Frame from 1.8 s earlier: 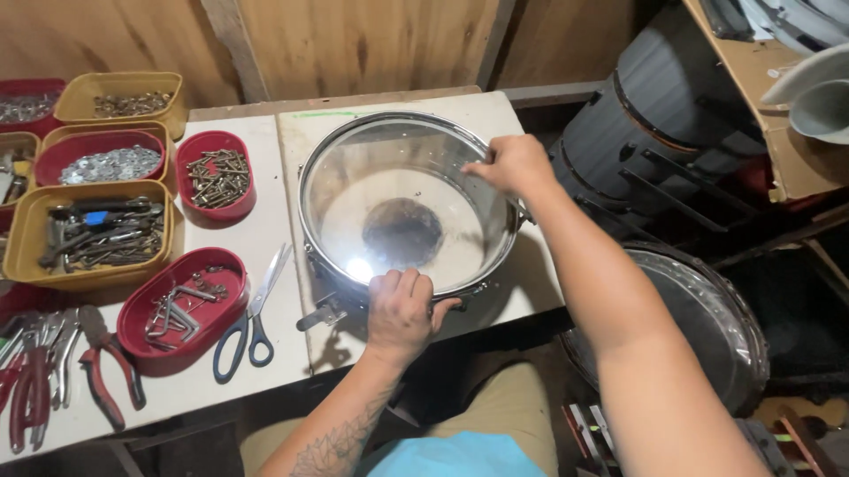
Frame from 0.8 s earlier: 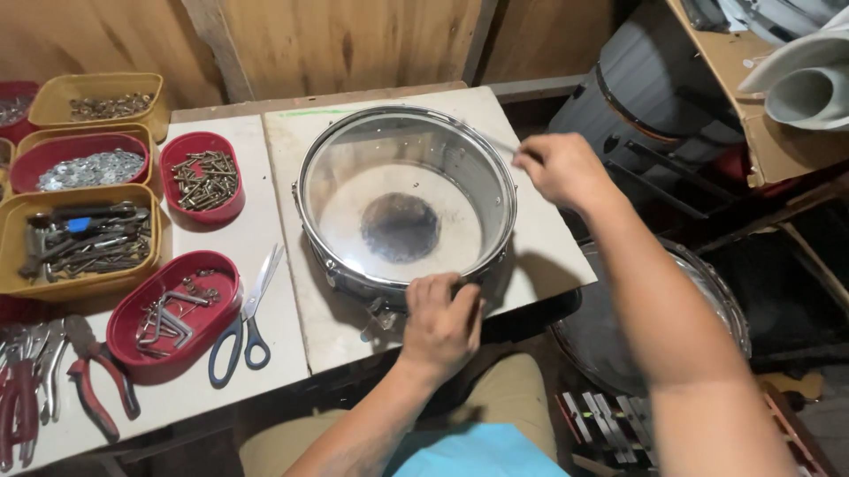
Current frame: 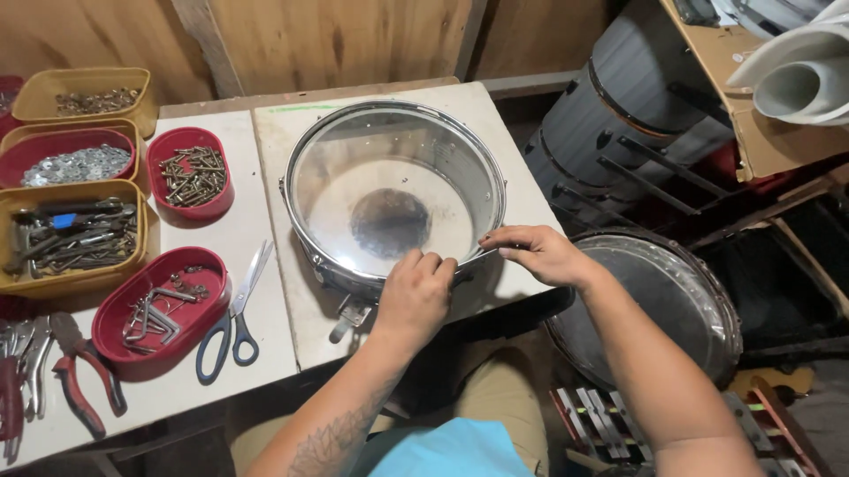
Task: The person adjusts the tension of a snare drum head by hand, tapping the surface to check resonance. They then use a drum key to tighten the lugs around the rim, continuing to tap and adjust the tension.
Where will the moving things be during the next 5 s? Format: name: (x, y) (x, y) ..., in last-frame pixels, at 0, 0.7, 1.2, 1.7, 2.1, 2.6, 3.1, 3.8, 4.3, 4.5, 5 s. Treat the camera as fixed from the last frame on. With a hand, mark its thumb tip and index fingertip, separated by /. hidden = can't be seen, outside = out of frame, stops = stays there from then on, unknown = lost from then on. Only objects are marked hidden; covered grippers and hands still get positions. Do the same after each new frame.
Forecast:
long-handled metal drum key: (470, 260) (494, 274) (453, 268) (439, 240) (494, 193) (529, 222) (510, 238) (500, 170) (537, 201) (535, 215) (506, 227)
left hand: (445, 290)/(448, 272) (483, 307)/(473, 313) (441, 277)/(440, 271) (334, 272)/(318, 248) (349, 271)/(322, 253) (355, 268)/(324, 257) (390, 282)/(351, 283) (398, 292)/(363, 289) (398, 293)/(364, 287) (402, 293)/(367, 289) (404, 289)/(364, 295)
right hand: (499, 253)/(483, 247) (507, 249)/(480, 256) (459, 271)/(457, 265) (422, 261)/(421, 246) (484, 163)/(485, 156) (568, 217)/(568, 220) (498, 274)/(503, 256) (485, 133)/(491, 128) (566, 188)/(569, 200) (561, 235)/(569, 239) (504, 263)/(512, 254)

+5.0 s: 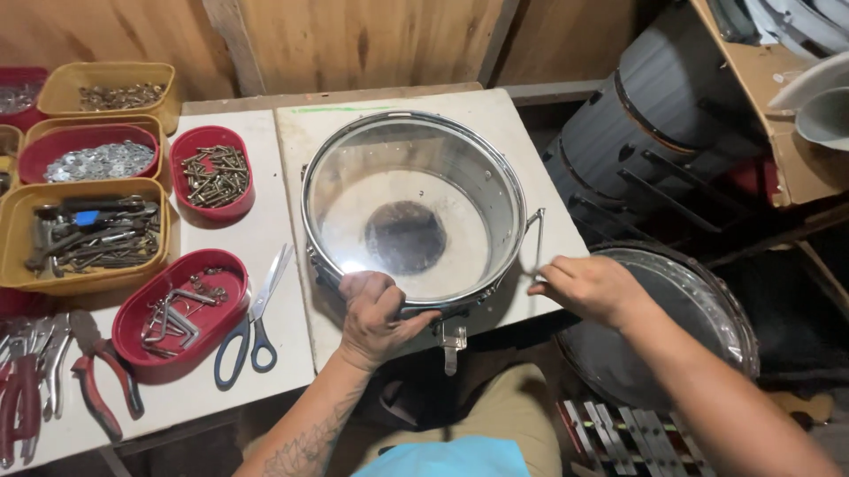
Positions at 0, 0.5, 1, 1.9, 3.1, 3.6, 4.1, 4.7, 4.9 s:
long-handled metal drum key: (539, 244) (520, 195) (565, 209) (559, 224) (530, 259) (532, 259) (530, 251) (534, 241) (534, 241)
left hand: (434, 305)/(393, 309) (434, 308)/(393, 309) (435, 307)/(397, 300) (453, 312)/(413, 305) (395, 297)/(368, 275) (397, 298)/(370, 275) (397, 297)/(370, 273) (365, 287)/(351, 260) (364, 286)/(340, 258)
right hand: (535, 281)/(543, 272) (492, 153)/(506, 151) (595, 189)/(593, 200) (554, 228)/(570, 236) (528, 262)/(522, 252) (530, 264)/(523, 254) (535, 262)/(528, 253) (531, 264)/(535, 237) (531, 262)/(539, 227)

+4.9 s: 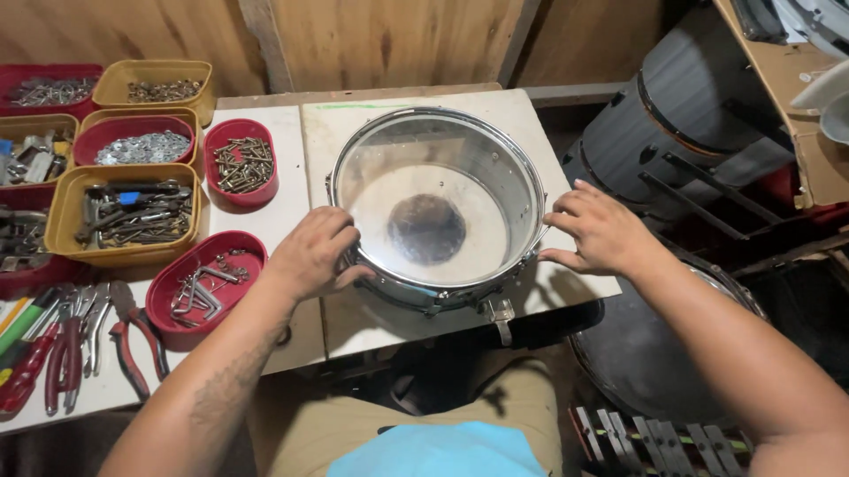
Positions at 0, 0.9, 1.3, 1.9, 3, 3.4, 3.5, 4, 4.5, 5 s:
snare drum with clear head and chrome rim: (436, 208) (421, 201) (416, 211) stops
long-handled metal drum key: (543, 236) (518, 242) (545, 185) (543, 224) (565, 231) (498, 212) (489, 172) (562, 203) (537, 229) (523, 185)
left hand: (375, 270)/(353, 243) (445, 292)/(406, 291) (430, 308)/(392, 308) (443, 302)/(402, 304) (444, 305)/(405, 313) stops
right hand: (539, 256)/(549, 222) (485, 216)/(491, 209) (551, 149)/(557, 151) (540, 268)/(548, 252) (580, 266)/(587, 258) (477, 221)/(495, 209) (470, 190)/(489, 181) (588, 191)/(595, 201) (526, 271)/(534, 262) (488, 153)/(498, 142)

